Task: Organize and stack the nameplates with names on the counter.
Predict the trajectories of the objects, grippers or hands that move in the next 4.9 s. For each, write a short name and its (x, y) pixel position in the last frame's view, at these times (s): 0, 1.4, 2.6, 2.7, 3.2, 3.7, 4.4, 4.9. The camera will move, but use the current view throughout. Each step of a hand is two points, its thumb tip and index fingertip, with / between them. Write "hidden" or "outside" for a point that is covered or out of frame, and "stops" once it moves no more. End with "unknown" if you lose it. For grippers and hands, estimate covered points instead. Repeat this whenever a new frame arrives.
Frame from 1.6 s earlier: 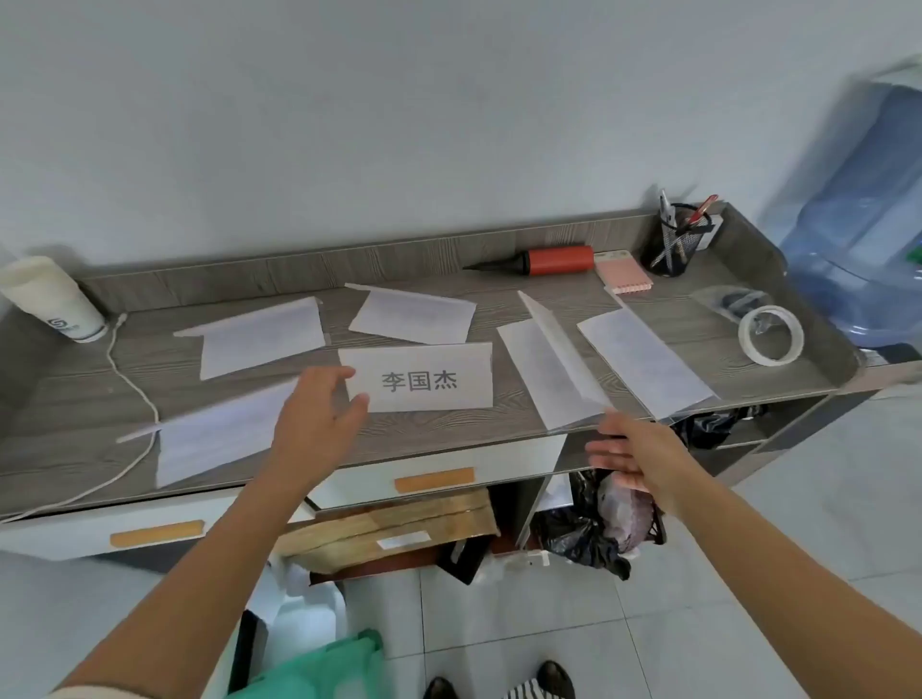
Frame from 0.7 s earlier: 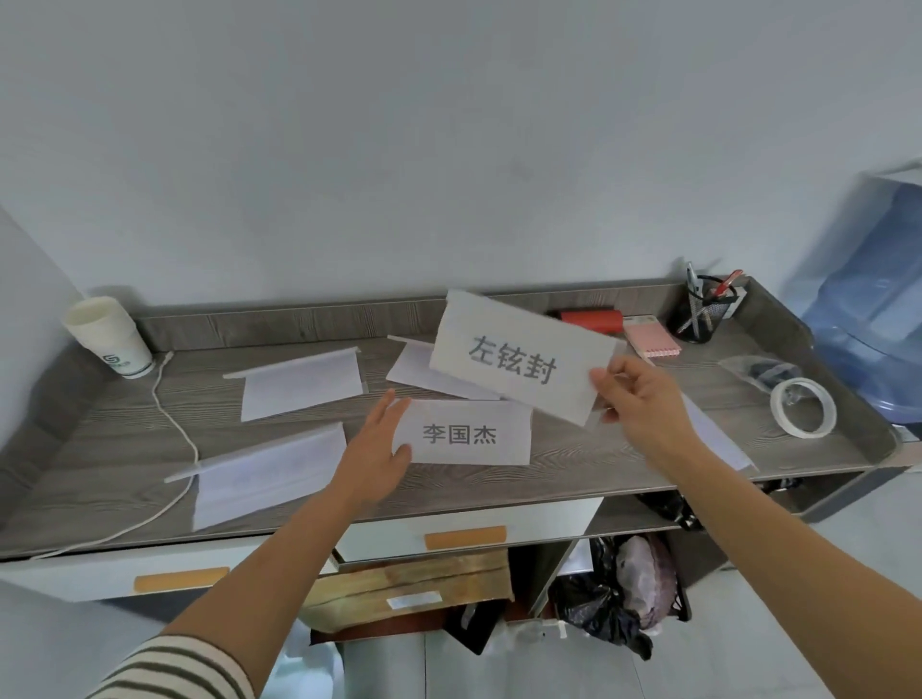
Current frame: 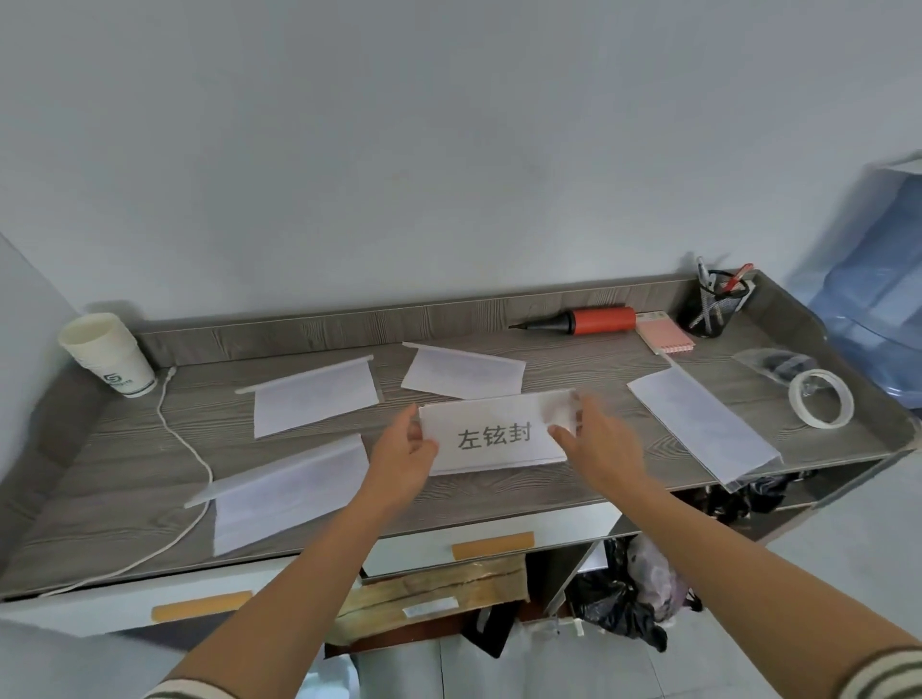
white nameplate 左铉封: (497, 432) (565, 419) hidden hidden hidden hidden hidden hidden
white nameplate 左亮平: (702, 421) (589, 324) (511, 428) (512, 428) (508, 438) stops
white nameplate 余世芬: (284, 493) (284, 493) (284, 493) (284, 493) (305, 486) (392, 364) (512, 356) (522, 403)
left hand: (433, 439)/(415, 403) (510, 312)/(523, 335) (473, 439)/(457, 392) (464, 433)/(440, 382) (274, 514)/(289, 473) (356, 383)/(376, 349) (426, 371)/(432, 359) (443, 408)/(446, 390)
right hand: (555, 422)/(575, 396) (638, 328)/(614, 310) (565, 402)/(560, 370) (553, 399)/(548, 364) (493, 401)/(486, 380) (488, 315)/(481, 351) (580, 344)/(569, 345) (583, 391)/(583, 382)

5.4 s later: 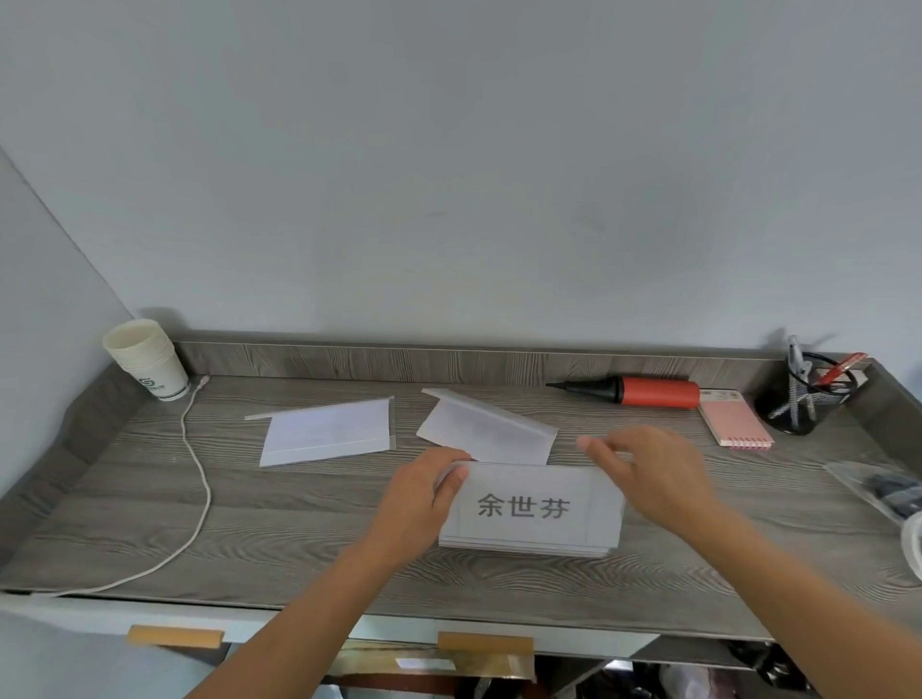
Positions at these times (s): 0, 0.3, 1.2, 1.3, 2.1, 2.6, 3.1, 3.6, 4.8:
white nameplate 张春源: (487, 428) (488, 429) (547, 427) (546, 443) (523, 507) (523, 507) (523, 507) (523, 507) hidden
white nameplate 李杰: (327, 431) (327, 431) (327, 431) (327, 431) (327, 431) (328, 402) (493, 376) (525, 476) (573, 607)
left hand: (465, 465)/(473, 457) (462, 467)/(469, 458) (462, 408)/(475, 401) (465, 429)/(478, 424) (305, 411)/(307, 435) (307, 402)/(316, 398) (447, 406)/(461, 389) (440, 468)/(437, 469) (532, 532)/(520, 499)
right hand: (578, 436)/(593, 457) (526, 439)/(536, 421) (625, 429)/(643, 364) (620, 444)/(615, 414) (557, 482)/(559, 440) (560, 470)/(562, 443) (571, 393)/(553, 391) (591, 474)/(621, 486) (674, 587)/(687, 558)

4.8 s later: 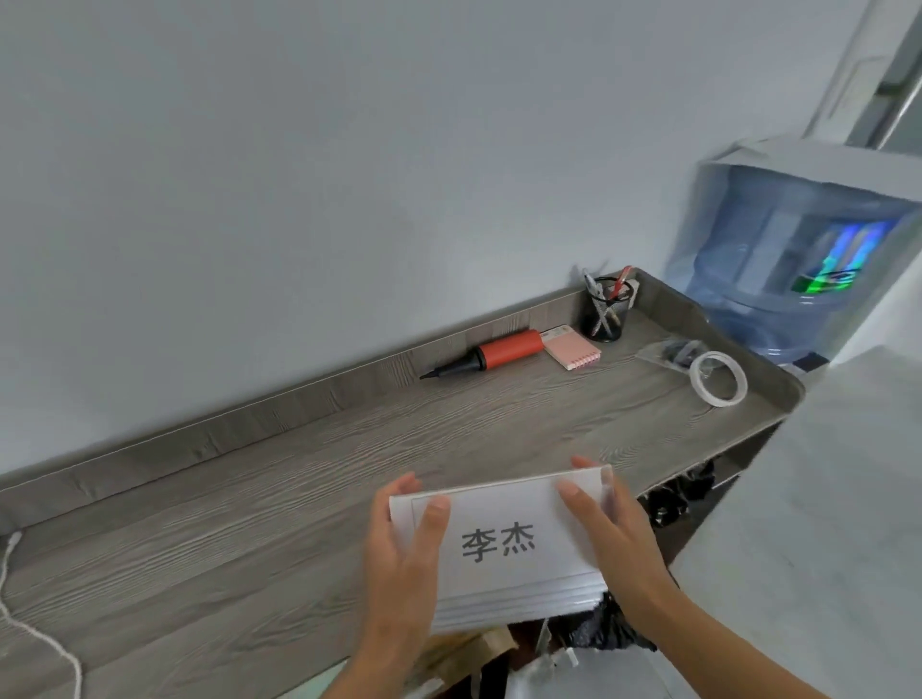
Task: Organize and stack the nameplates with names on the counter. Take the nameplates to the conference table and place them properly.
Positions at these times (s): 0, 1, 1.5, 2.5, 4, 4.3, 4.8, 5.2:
left hand: (443, 498)/(425, 476) outside unknown

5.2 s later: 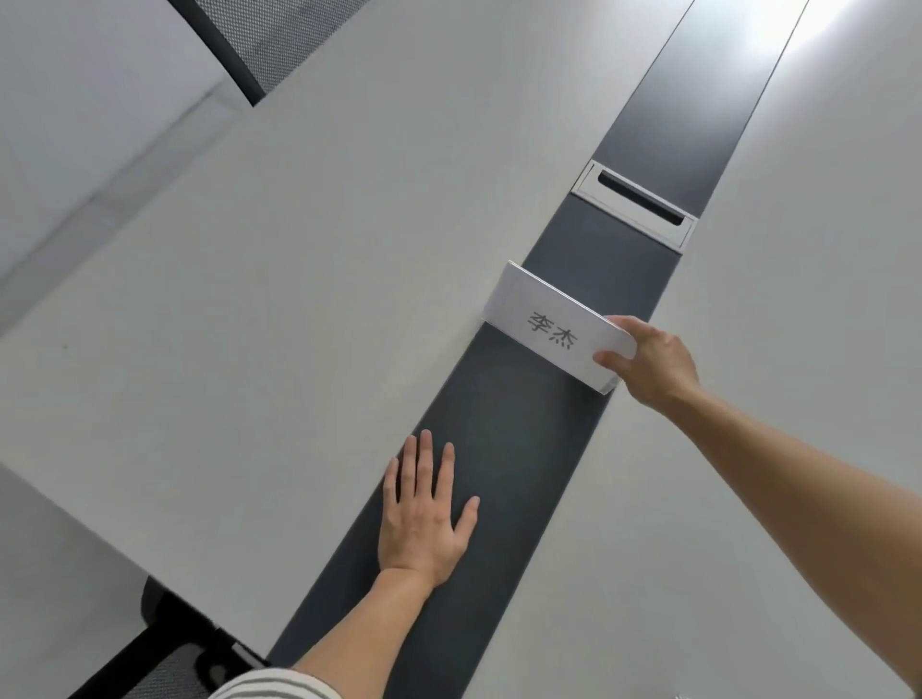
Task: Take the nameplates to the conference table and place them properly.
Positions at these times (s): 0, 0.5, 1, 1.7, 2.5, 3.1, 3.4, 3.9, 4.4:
white nameplate 张春源: outside outside outside (763, 679) (603, 579) (537, 695) outside outside outside
left hand: (468, 501)/(439, 450) (468, 497)/(437, 449) outside/(725, 672) outside outside outside unknown
right hand: (599, 351)/(603, 320) (635, 385)/(664, 327) outside/(854, 669) outside outside outside outside outside outside

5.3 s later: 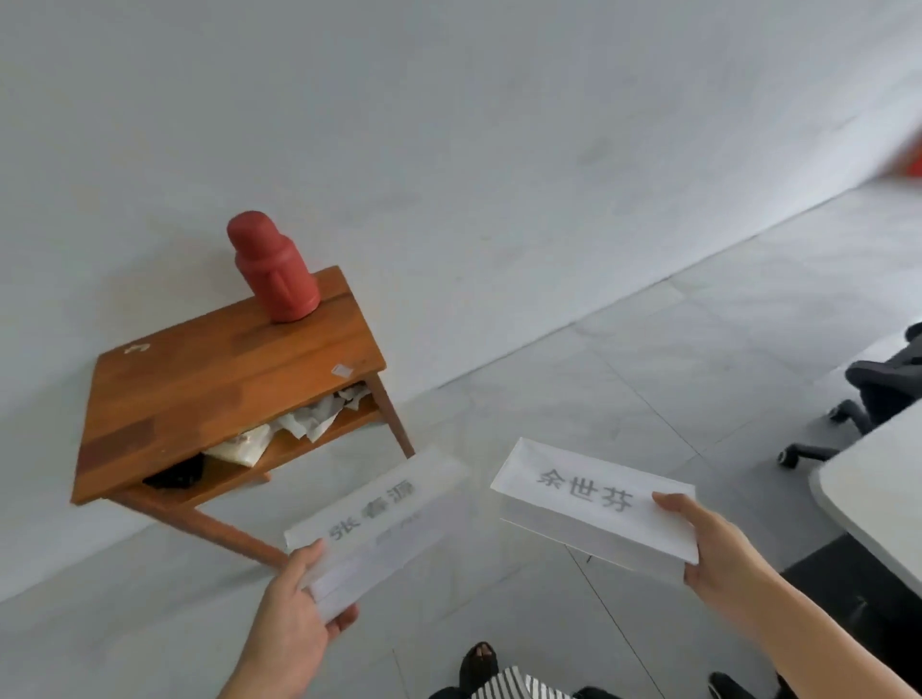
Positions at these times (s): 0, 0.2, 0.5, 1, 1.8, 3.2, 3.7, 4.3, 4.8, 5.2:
white nameplate 余世芬: (592, 504) (633, 423) (683, 342) (773, 239) outside outside outside outside stops
white nameplate 张春源: (377, 526) (453, 379) (549, 279) (651, 195) outside outside outside outside outside outside
left hand: (326, 536)/(341, 530) (411, 375)/(423, 374) (518, 275)/(521, 277) (628, 184)/(633, 191) outside outside outside outside outside outside
right hand: (649, 501)/(647, 506) (688, 428)/(679, 434) (730, 346)/(719, 358) (816, 245)/(807, 245) outside outside outside outside outside outside

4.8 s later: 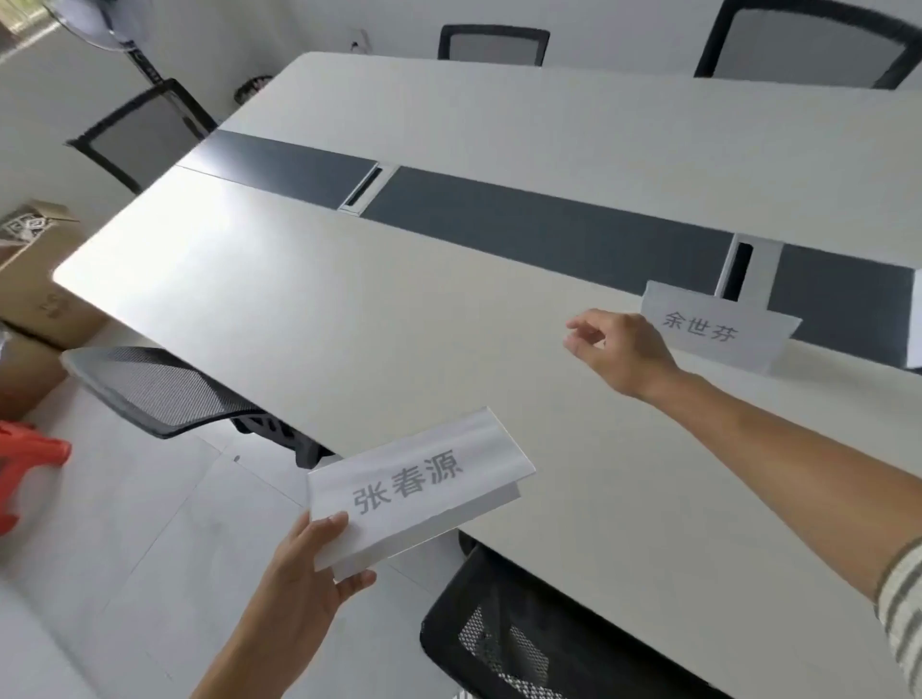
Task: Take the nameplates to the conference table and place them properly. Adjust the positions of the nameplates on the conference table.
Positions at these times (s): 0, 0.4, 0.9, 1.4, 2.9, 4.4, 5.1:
white nameplate 张春源: (418, 487) (203, 644) outside outside (232, 236) (276, 204) (276, 204)
left hand: (359, 527)/(373, 497) outside/(150, 678) outside outside (164, 270)/(171, 270) (172, 298)/(186, 285) (34, 327)/(45, 330)
right hand: (571, 339)/(572, 331) (263, 555)/(272, 542) outside outside (225, 236)/(247, 226) (245, 228)/(255, 227) (25, 443)/(32, 440)

